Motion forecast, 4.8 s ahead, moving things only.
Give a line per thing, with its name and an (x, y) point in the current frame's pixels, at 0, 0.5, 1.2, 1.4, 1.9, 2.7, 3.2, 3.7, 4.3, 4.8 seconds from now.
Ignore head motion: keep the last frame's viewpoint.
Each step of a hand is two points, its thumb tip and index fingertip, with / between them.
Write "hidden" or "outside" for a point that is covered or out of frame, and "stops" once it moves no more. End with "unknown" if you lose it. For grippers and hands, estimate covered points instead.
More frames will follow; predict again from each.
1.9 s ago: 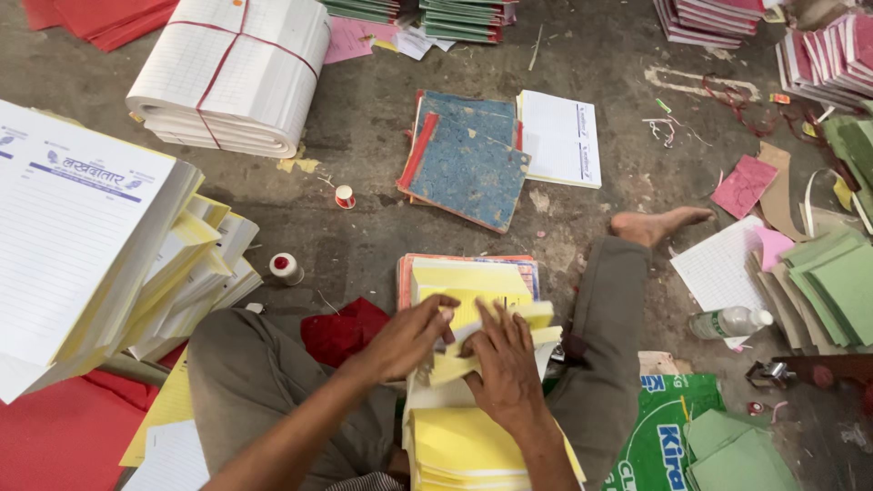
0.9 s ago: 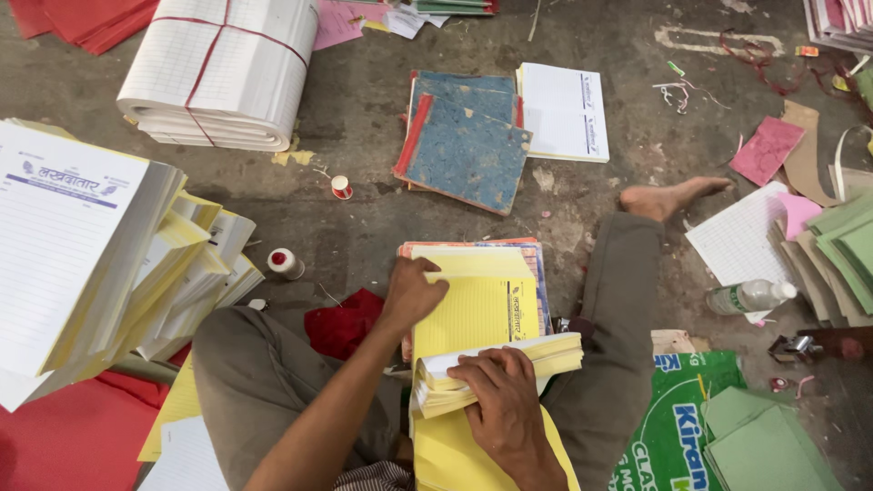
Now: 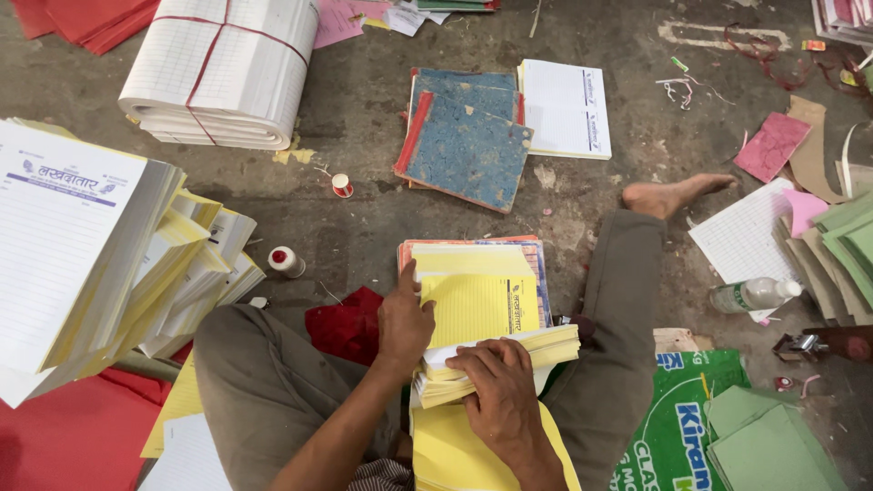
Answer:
stack of yellow and white printed sheets: (479, 363) (481, 367) (480, 365) (480, 363) (479, 358) (489, 385) (519, 392) (525, 390) (505, 386) (504, 387)
metal numbering stamp with dark handle: (569, 322) (569, 322) (569, 322) (569, 322) (569, 322) (569, 322) (613, 352) (626, 346) (601, 325) (588, 330)
left hand: (434, 301)/(413, 260) (418, 307)/(413, 286) (440, 281)/(427, 266) (448, 254)/(426, 266) (458, 274)/(449, 296) (460, 290)/(443, 264) (556, 407)/(561, 343) (522, 308)/(495, 251) (470, 335)/(454, 290) (474, 351)/(473, 316)
right hand: (474, 390)/(457, 360) (477, 390)/(458, 353) (476, 397)/(459, 362) (473, 397)/(458, 362) (471, 404)/(454, 369) (467, 416)/(447, 377) (625, 334)/(638, 313) (647, 334)/(650, 323) (669, 320)/(680, 307) (647, 320)/(659, 306)

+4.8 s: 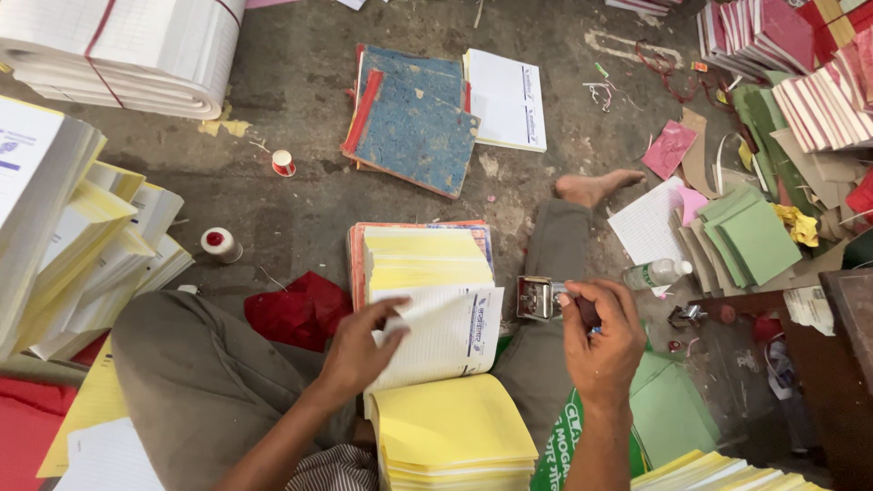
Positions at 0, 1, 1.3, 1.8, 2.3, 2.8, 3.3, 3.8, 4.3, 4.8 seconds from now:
stack of yellow and white printed sheets: (435, 363) (426, 363) (419, 362) (419, 362) (414, 362) (421, 363) (424, 361) stops
metal numbering stamp with dark handle: (547, 300) (447, 314) (462, 291) (439, 287) (449, 276) (437, 286) (434, 287) (444, 286) (442, 286) (429, 283)
left hand: (406, 331)/(406, 297) (370, 336)/(389, 306) (373, 340)/(392, 310) (371, 337)/(389, 307) (375, 346)/(393, 320) (370, 336)/(387, 304) (412, 382)/(424, 350) (373, 341)/(392, 311) (403, 362)/(406, 330) (403, 371)/(416, 337)
right hand: (564, 295)/(575, 283) (479, 316)/(487, 300) (511, 283)/(513, 275) (486, 276)/(486, 263) (507, 277)/(506, 262) (484, 276)/(483, 261) (478, 278)/(479, 263) (500, 276)/(499, 261) (487, 275)/(484, 259) (476, 276)/(471, 258)

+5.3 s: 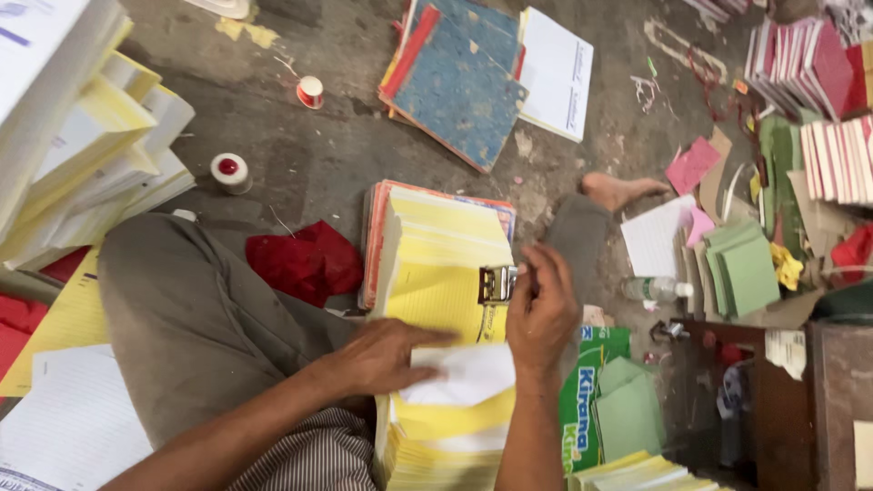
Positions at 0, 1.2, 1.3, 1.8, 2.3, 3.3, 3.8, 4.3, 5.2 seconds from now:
metal numbering stamp with dark handle: (502, 284) (528, 279) (523, 284) (506, 275) (514, 281) (512, 279) (508, 276) (507, 275) (515, 282)
left hand: (429, 360)/(444, 329) (423, 371)/(443, 346) (427, 391)/(448, 352) (412, 328)/(434, 301) (401, 329)/(432, 312) (419, 341)/(438, 319) (415, 351)/(435, 331) (416, 345)/(438, 325) (413, 329)/(436, 311)
right hand: (526, 271)/(527, 252) (554, 270)/(557, 255) (549, 270)/(550, 253) (535, 271)/(536, 251) (545, 276)/(546, 261) (541, 274)/(541, 257) (536, 275)/(534, 256) (536, 273)/(534, 254) (547, 277)/(543, 260)

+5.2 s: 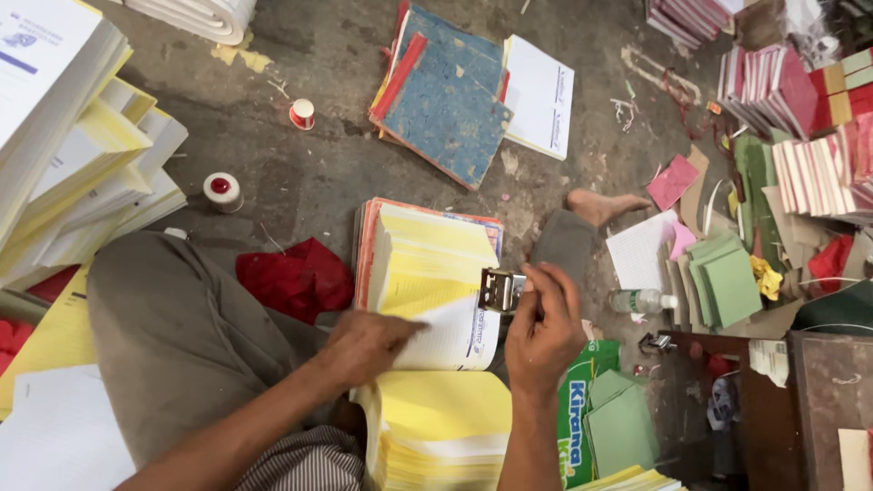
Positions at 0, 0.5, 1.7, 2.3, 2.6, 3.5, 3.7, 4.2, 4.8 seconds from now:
metal numbering stamp with dark handle: (506, 292) (498, 291) (480, 306) (486, 307) (490, 306) (486, 296) (483, 304) (488, 301) (504, 288)
left hand: (408, 341)/(429, 323) (403, 350)/(425, 328) (397, 312)/(410, 284) (394, 316)/(414, 291) (415, 331)/(424, 301) (407, 364)/(424, 332) (386, 309)/(409, 287) (389, 315)/(411, 291) (382, 308)/(405, 286)
right hand: (536, 286)/(532, 271) (527, 288)/(525, 270) (502, 290)/(497, 271) (512, 294)/(507, 273) (515, 289)/(512, 269) (513, 285)/(508, 268) (503, 291)/(497, 273) (507, 294)/(501, 275) (535, 288)/(531, 270)

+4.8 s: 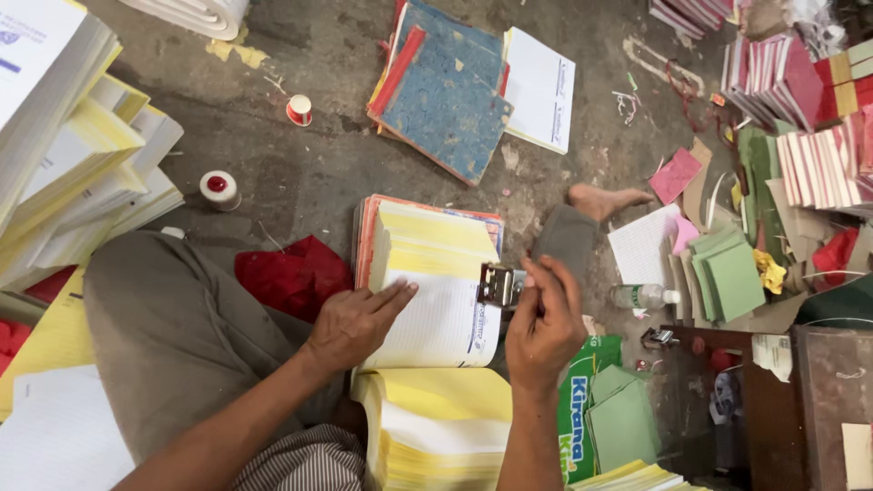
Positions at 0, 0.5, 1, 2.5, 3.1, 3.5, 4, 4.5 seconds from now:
metal numbering stamp with dark handle: (503, 285) (501, 296) (491, 299) (483, 304) (495, 297) (484, 302) stops
left hand: (381, 305)/(405, 283) (403, 328)/(418, 294) (416, 349)/(427, 312) (402, 327)/(417, 293) (390, 313)/(418, 293) (400, 311)/(413, 282) (380, 307)/(405, 283) (378, 307)/(404, 282)
right hand: (536, 284)/(531, 266) (524, 286)/(520, 267) (516, 286)/(511, 265) (507, 285)/(502, 267) (517, 290)/(512, 270) (508, 286)/(500, 268) (501, 289)/(493, 268) (501, 286)/(493, 267)

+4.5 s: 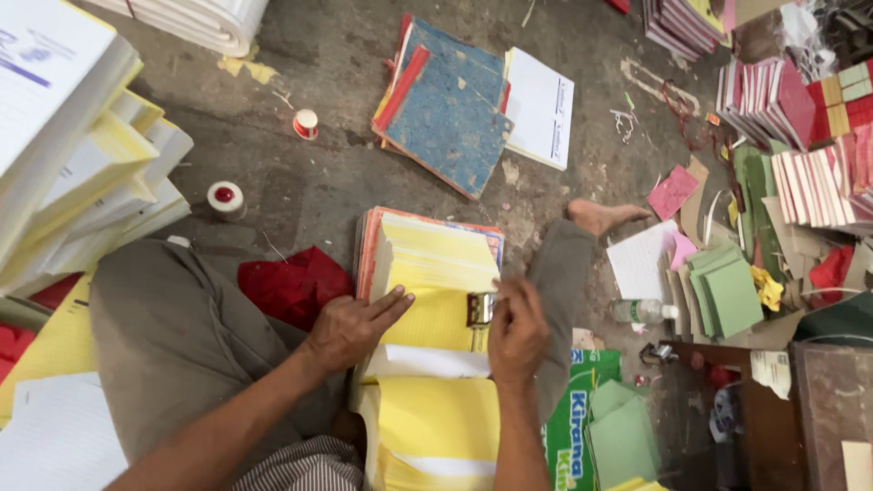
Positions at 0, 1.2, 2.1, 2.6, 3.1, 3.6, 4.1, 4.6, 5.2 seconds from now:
metal numbering stamp with dark handle: (483, 310) (486, 308) (524, 308) (494, 301) (506, 299) (491, 308) stops
left hand: (384, 317)/(409, 292) (396, 321)/(411, 297) (385, 327)/(410, 307) (393, 326)/(405, 295) (382, 330)/(405, 302) (400, 323)/(413, 297) (414, 348)/(429, 315) (402, 331)/(418, 300) (391, 320)/(416, 295)
right hand: (505, 296)/(496, 278) (512, 294)/(507, 274) (552, 296)/(551, 282) (517, 289)/(511, 273) (535, 290)/(530, 271) (516, 295)/(514, 272) (517, 296)/(515, 274) (511, 291)/(508, 268) (507, 294)/(501, 276)

